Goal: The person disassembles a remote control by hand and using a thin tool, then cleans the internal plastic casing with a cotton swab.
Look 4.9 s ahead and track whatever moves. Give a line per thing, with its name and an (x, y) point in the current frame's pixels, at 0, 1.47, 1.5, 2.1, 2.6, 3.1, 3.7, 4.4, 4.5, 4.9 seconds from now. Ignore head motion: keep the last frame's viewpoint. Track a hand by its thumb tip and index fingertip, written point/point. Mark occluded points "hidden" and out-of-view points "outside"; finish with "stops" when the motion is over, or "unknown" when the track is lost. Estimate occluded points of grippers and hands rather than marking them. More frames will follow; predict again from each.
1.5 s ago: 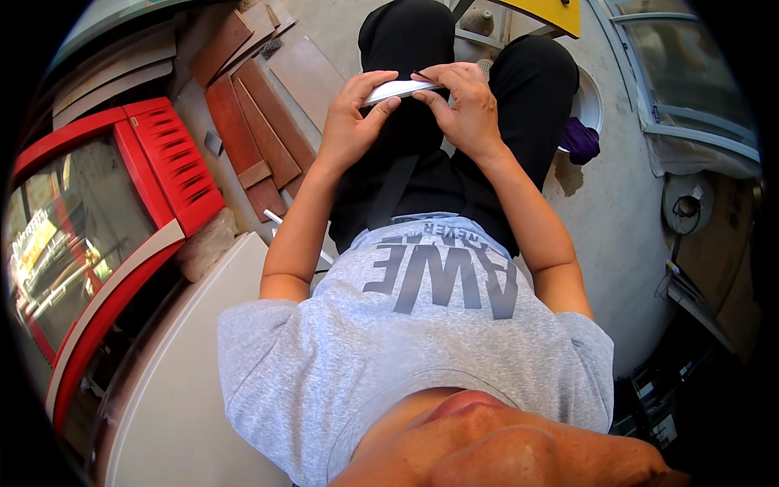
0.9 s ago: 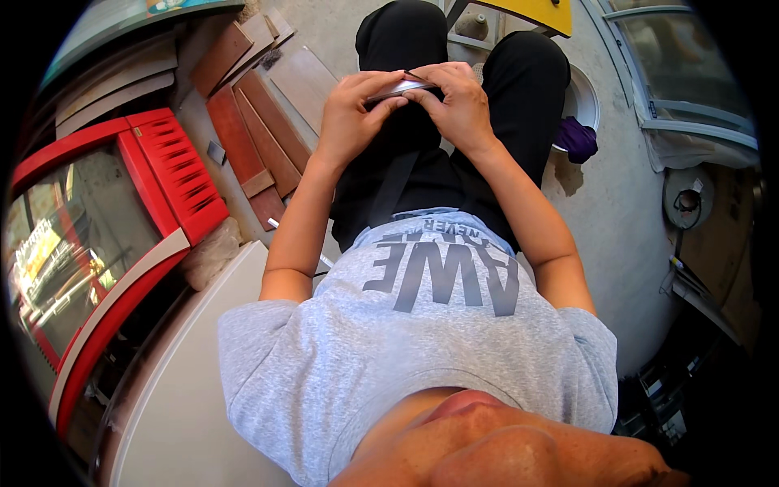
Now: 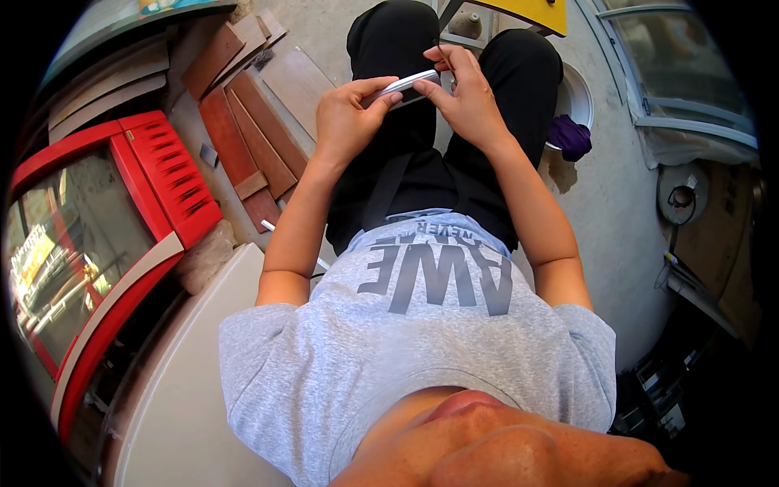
white remote control: (399, 88) (406, 87) (404, 86) (410, 88) (410, 90) (415, 64) (413, 58) (411, 58) (417, 59) (394, 50)
thin metal pry tool: (444, 60) (422, 88) (420, 87) (417, 81) (430, 94) (432, 68) (429, 68) (427, 73) (429, 75) (484, 83)
left hand: (396, 96)/(392, 81) (404, 91)/(399, 84) (404, 91)/(398, 83) (407, 95)/(402, 85) (408, 99)/(405, 90) (411, 73)/(418, 56) (412, 68)/(414, 51) (403, 69)/(411, 53) (405, 70)/(419, 52) (389, 57)/(397, 41)
right hand: (426, 76)/(424, 56) (448, 117)/(430, 92) (444, 119)/(430, 93) (444, 111)/(426, 84) (461, 113)/(444, 100) (462, 84)/(442, 71) (448, 85)/(435, 71) (443, 95)/(431, 76) (443, 100)/(433, 79) (497, 97)/(493, 70)

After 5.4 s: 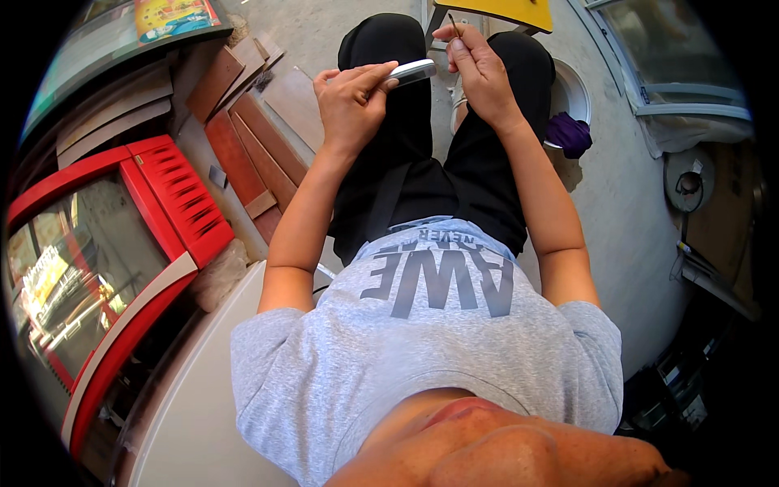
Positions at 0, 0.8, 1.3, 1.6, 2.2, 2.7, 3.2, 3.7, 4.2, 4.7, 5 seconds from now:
white remote control: (394, 75) (401, 89) (391, 92) (383, 95) (384, 102) (380, 97) (380, 95) (387, 82) (404, 85) (375, 66) (356, 46)
thin metal pry tool: (458, 32) (422, 67) (448, 78) (441, 77) (436, 86) (441, 81) (439, 75) (447, 63) (465, 30) outside outside
left hand: (391, 81)/(396, 65) (387, 99)/(400, 84) (387, 105)/(355, 59) (370, 111)/(366, 85) (377, 113)/(373, 94) (369, 108)/(360, 81) (367, 108)/(359, 89) (365, 91)/(361, 78) (347, 79)/(405, 93) (345, 58)/(393, 47) (319, 43)/(368, 22)
right hand: (447, 47)/(433, 33) (409, 94)/(407, 82) (417, 93)/(415, 80) (408, 100)/(402, 75) (397, 108)/(398, 90) (402, 99)/(400, 81) (401, 97)/(400, 80) (405, 86)/(408, 60) (422, 38)/(420, 49) outside outside

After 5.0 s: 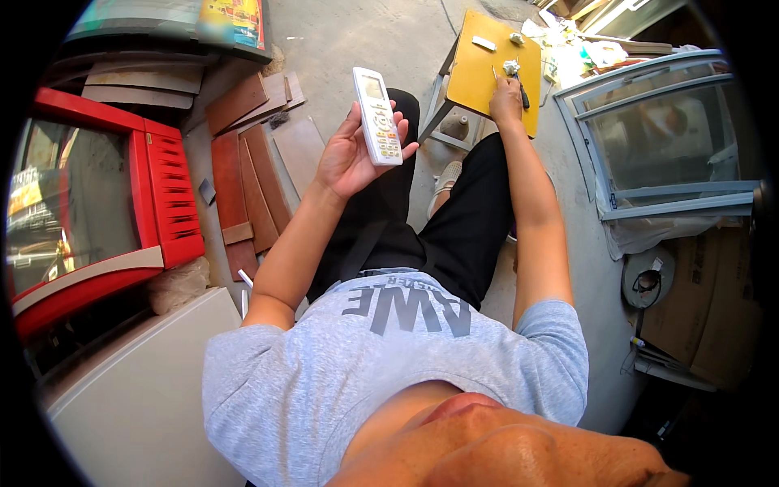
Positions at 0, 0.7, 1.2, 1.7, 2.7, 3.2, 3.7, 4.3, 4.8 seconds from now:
white remote control: (377, 117) (452, 33) (458, 35) (458, 44) (462, 50) (462, 53) (463, 56) (463, 55) (444, 50)
green and silver AAA battery: hidden (465, 46) (466, 49) (466, 51) hidden hidden hidden hidden (509, 70)
green and silver AAA battery: hidden (452, 50) (456, 56) (458, 60) (463, 69) (462, 75) (460, 79) (463, 74) (503, 54)
left hand: (352, 104)/(393, 100) (432, 18)/(462, 23) (444, 17)/(470, 29) (446, 26)/(464, 36) (449, 31)/(473, 44) (452, 34)/(472, 46) (456, 37)/(471, 44) (452, 34)/(469, 45) (435, 30)/(445, 39)
right hand: (495, 90)/(496, 76) (483, 46)/(477, 41) (468, 48)/(468, 42) (467, 54)/(468, 52) (475, 61)/(475, 57) (473, 63)/(474, 61) (469, 66)/(472, 67) (469, 65)/(470, 66) (498, 53)/(505, 51)

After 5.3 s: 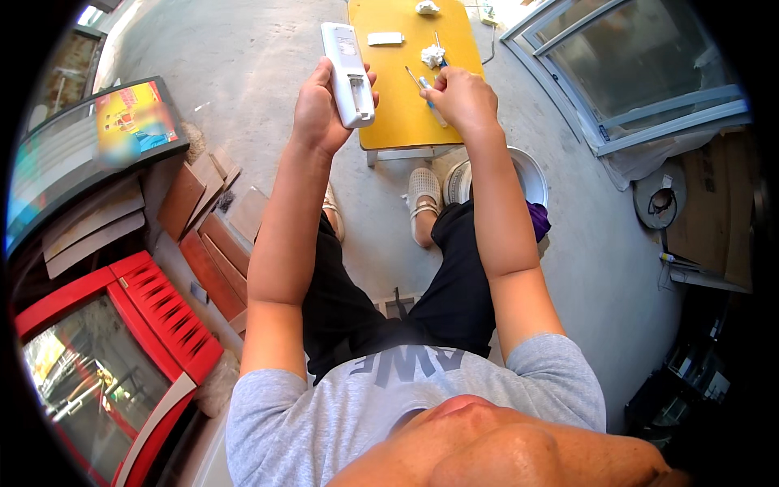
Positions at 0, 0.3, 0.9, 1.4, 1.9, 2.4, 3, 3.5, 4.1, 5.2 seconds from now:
white remote control: (348, 75) (347, 63) (342, 64) (356, 68) (326, 80) (329, 85) (300, 73) (286, 71) (287, 57) (352, 71)
thin metal pry tool: (425, 94) (416, 89) (372, 58) (391, 53) (382, 57) (355, 90) (349, 96) (338, 100) (347, 79) (369, 67)
left hand: (320, 59)/(349, 55) (334, 52)/(342, 47) (338, 55)/(335, 44) (365, 70)/(358, 47) (283, 50)/(332, 61) (300, 53)/(332, 63) (271, 59)/(291, 56) (259, 62)/(280, 51) (285, 45)/(272, 42) (372, 74)/(346, 41)
right hand: (425, 96)/(440, 89) (425, 105)/(435, 102) (401, 84)/(388, 60) (413, 78)/(403, 54) (406, 83)/(396, 61) (380, 104)/(370, 88) (382, 116)/(365, 98) (367, 125)/(346, 103) (374, 104)/(358, 83) (393, 94)/(379, 73)

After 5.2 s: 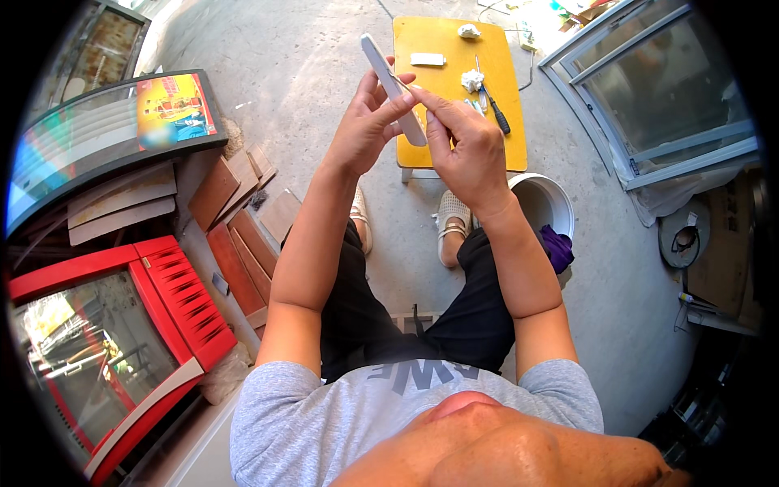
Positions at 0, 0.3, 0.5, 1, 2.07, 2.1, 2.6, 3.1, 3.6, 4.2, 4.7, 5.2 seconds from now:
white remote control: (393, 90) (391, 89) (396, 94) (389, 96) (376, 95) (374, 94) (371, 84) (370, 87) (387, 105) (392, 108) (392, 103) (389, 102)
thin metal pry tool: (410, 90) (409, 91) (414, 80) (410, 84) (393, 99) (391, 100) (392, 101) (392, 102) (445, 124) hidden hidden hidden
left hand: (412, 95)/(389, 60) (413, 97)/(384, 61) (421, 109)/(394, 66) (417, 108)/(384, 62) (398, 106)/(366, 64) (398, 106)/(365, 63) (393, 97)/(360, 57) (397, 99)/(360, 61) (372, 75)/(374, 85) (384, 83)/(387, 80) (404, 107)/(391, 77) (401, 107)/(391, 74)
right hand: (432, 116)/(419, 95) (432, 114)/(419, 93) (436, 109)/(423, 84) (437, 114)/(420, 86) (417, 129)/(401, 103) (417, 130)/(401, 105) (421, 129)/(402, 102) (421, 124)/(406, 94) (450, 124)/(453, 124) (409, 134)/(408, 108) (410, 129)/(403, 103) (414, 125)/(402, 102)

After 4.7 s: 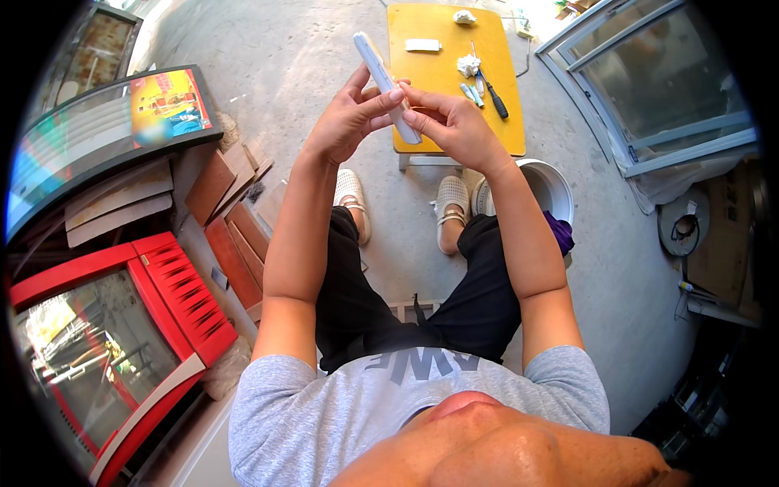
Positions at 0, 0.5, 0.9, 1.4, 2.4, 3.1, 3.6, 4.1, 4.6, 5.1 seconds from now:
white remote control: (387, 89) (384, 87) (382, 82) (370, 78) (364, 78) (361, 72) (359, 74) (399, 96) (419, 108) (419, 101)
left hand: (398, 92)/(385, 63) (396, 92)/(385, 60) (396, 91)/(386, 56) (385, 106)/(374, 46) (372, 83)/(360, 51) (392, 94)/(354, 47) (390, 96)/(352, 46) (423, 127)/(416, 95) (428, 142)/(429, 126) (424, 144)/(427, 110)
right hand: (406, 114)/(398, 88) (409, 110)/(396, 87) (412, 106)/(402, 77) (417, 111)/(397, 71) (413, 111)/(409, 82) (413, 101)/(401, 78) (414, 100)/(399, 77) (414, 96)/(420, 61) (419, 93)/(415, 63) (420, 106)/(421, 59)

